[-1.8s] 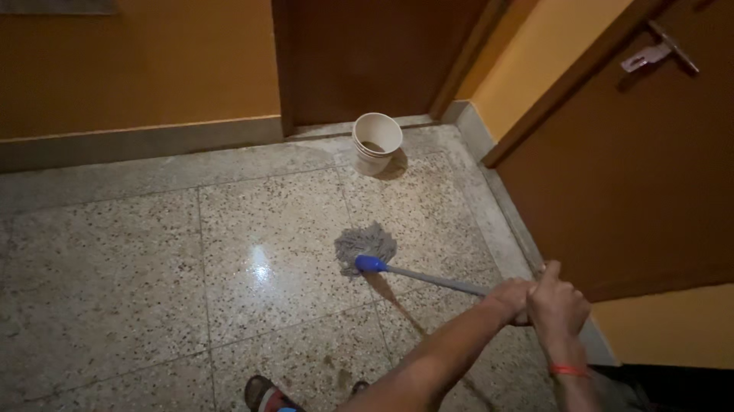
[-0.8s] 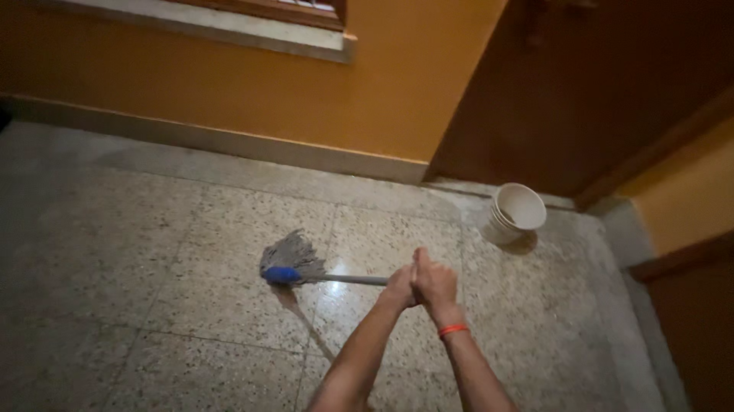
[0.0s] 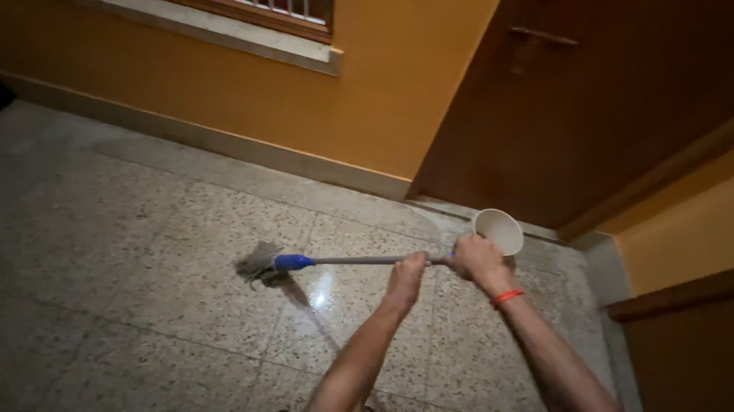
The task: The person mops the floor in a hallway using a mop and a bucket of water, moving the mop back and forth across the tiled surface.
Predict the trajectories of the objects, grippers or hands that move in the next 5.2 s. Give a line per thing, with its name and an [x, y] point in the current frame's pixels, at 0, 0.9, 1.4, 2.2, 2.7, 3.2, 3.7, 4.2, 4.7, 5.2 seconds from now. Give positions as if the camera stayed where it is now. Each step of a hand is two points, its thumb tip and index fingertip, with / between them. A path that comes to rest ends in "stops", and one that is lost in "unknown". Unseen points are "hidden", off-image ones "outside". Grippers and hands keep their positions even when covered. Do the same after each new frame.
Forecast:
string mop with gray handle and blue socket: [346, 261] [557, 355] [514, 339] [379, 216] [281, 205] [299, 213] [398, 257] [435, 295] [383, 307] [260, 226]
left hand: [421, 263]/[424, 259] outside/[639, 408] outside [430, 255]/[422, 262] [346, 231]/[343, 231] [369, 234]/[372, 232] [481, 273]/[496, 260] [526, 334]/[516, 326] [461, 396]/[458, 383] [334, 259]/[334, 253]
right hand: [441, 258]/[460, 254] [641, 389]/[638, 400] outside [415, 238]/[417, 255] [336, 219]/[343, 228] [377, 222]/[390, 231] [497, 252]/[517, 265] [544, 293]/[548, 313] [497, 366]/[496, 389] [328, 224]/[333, 241]

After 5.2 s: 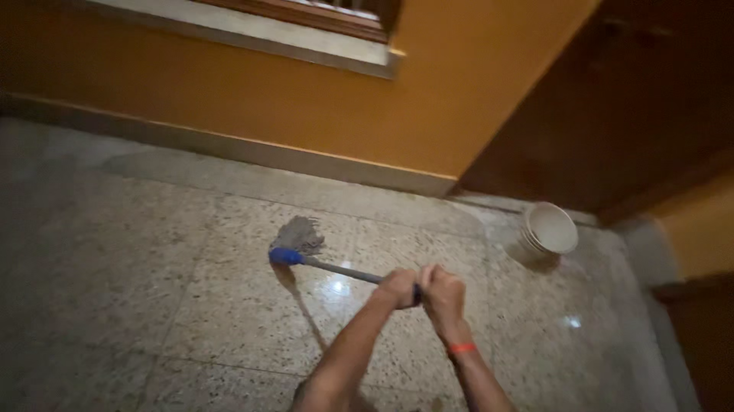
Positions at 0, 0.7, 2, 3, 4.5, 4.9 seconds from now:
string mop with gray handle and blue socket: [337, 269] [250, 256] [502, 305] [340, 206] [377, 238] [417, 274]
left hand: [421, 297]/[416, 287] [306, 268]/[311, 256] [540, 375]/[540, 371] [385, 259]/[377, 252] [450, 259]/[465, 243] [514, 310]/[504, 306]
right hand: [425, 267]/[431, 284] [324, 267]/[319, 270] [557, 349]/[576, 368] [373, 233]/[388, 248] [473, 255]/[488, 261] [522, 270]/[532, 295]

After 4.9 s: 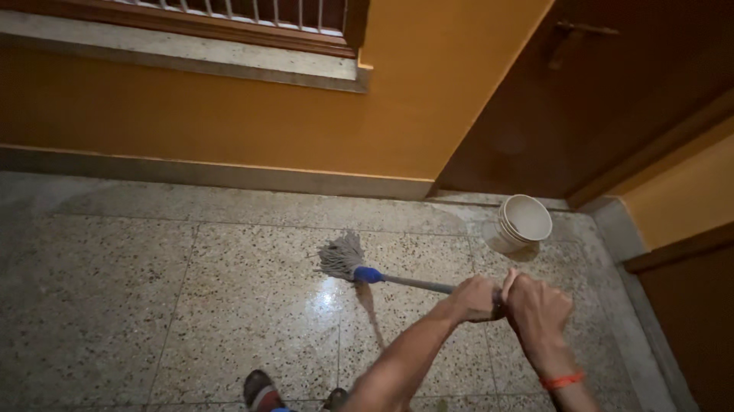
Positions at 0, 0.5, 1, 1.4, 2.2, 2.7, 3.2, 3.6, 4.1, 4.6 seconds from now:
string mop with gray handle and blue socket: [411, 283] [352, 294] [197, 270] [91, 268] [192, 219] [318, 244] [327, 269] [241, 258] [63, 221] [3, 214]
left hand: [508, 308]/[498, 304] [453, 342]/[447, 331] [300, 303]/[300, 291] [179, 289]/[179, 281] [266, 205]/[268, 200] [393, 254]/[390, 250] [419, 322]/[418, 311] [322, 314]/[322, 307] [161, 240]/[154, 233] [89, 214]/[91, 209]
right hand: [514, 270]/[525, 293] [465, 308]/[468, 331] [282, 272]/[291, 287] [153, 288]/[167, 281] [261, 200]/[268, 197] [381, 264]/[380, 258] [415, 297]/[426, 294] [322, 294]/[333, 289] [112, 226]/[120, 219] [88, 206]/[99, 206]

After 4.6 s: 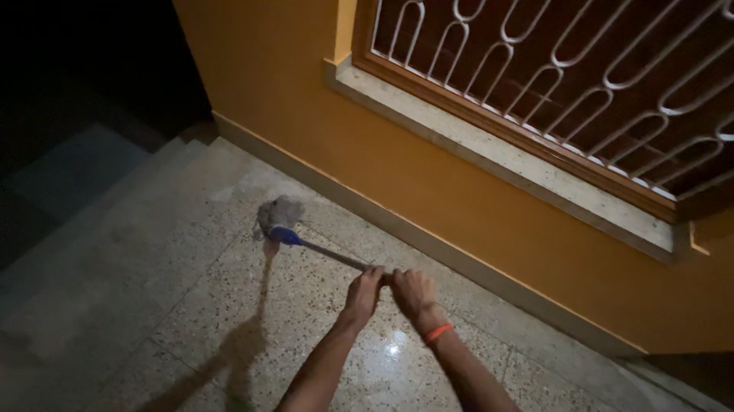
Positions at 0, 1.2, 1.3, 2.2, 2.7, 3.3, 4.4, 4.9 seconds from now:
string mop with gray handle and blue socket: [328, 253] [544, 398] [539, 403] [360, 264] [252, 222] [345, 259] [433, 371] [356, 298]
left hand: [382, 279]/[382, 272] outside outside [421, 333]/[415, 325] [305, 246]/[305, 259] [409, 261]/[407, 248] outside [437, 395]/[435, 379]
right hand: [394, 279]/[399, 280] outside outside [426, 329]/[426, 336] [310, 265]/[314, 270] [438, 267]/[452, 286] outside [441, 351]/[438, 376]

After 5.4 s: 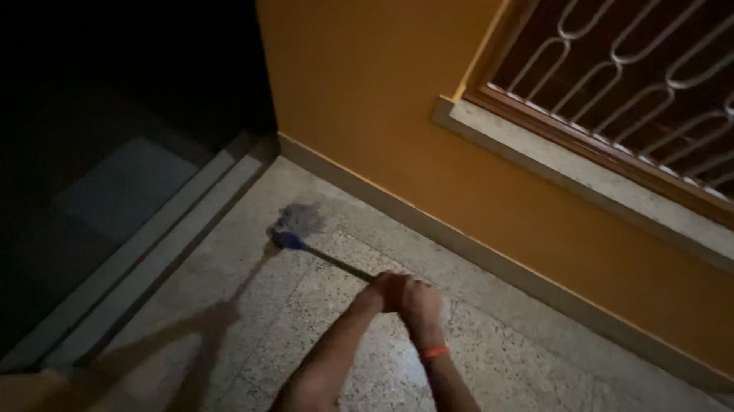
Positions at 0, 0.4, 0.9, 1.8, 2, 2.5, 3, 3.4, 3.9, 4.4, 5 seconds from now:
string mop with gray handle and blue socket: [333, 261] [298, 252] [400, 265] outside [548, 407] [461, 335] [320, 223] [269, 206] [314, 228] [435, 287] [484, 361]
left hand: [409, 298]/[408, 291] [358, 273]/[358, 271] [483, 273]/[477, 268] outside outside outside [379, 289]/[374, 284] [335, 254]/[334, 252] [364, 266]/[367, 249] [492, 321]/[496, 303] outside
right hand: [402, 289]/[405, 291] [375, 272]/[372, 273] [510, 280]/[513, 280] outside outside outside [373, 279]/[375, 285] [325, 242]/[331, 248] [392, 256]/[389, 256] [550, 322]/[560, 317] outside

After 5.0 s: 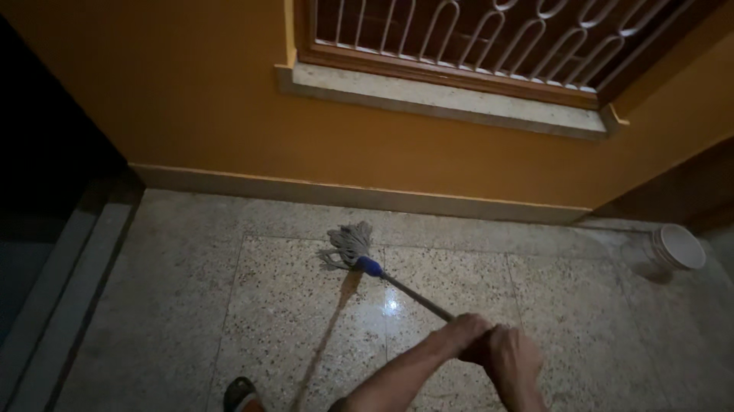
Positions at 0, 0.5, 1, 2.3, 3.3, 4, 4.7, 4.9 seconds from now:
string mop with gray handle and blue socket: [414, 295] [385, 304] [276, 250] [173, 251] [401, 326] [325, 338] [156, 394] [157, 396]
left hand: [494, 358]/[479, 348] [471, 391]/[474, 371] [351, 297]/[346, 291] [257, 264]/[262, 252] [487, 372]/[478, 359] [418, 368]/[413, 368] [273, 382]/[268, 381] [246, 368]/[259, 363]
right hand: [488, 345]/[500, 351] [466, 367]/[473, 376] [343, 291]/[346, 300] [263, 255]/[263, 258] [489, 362]/[494, 366] [417, 381]/[425, 387] [263, 385]/[274, 388] [263, 375]/[277, 375]

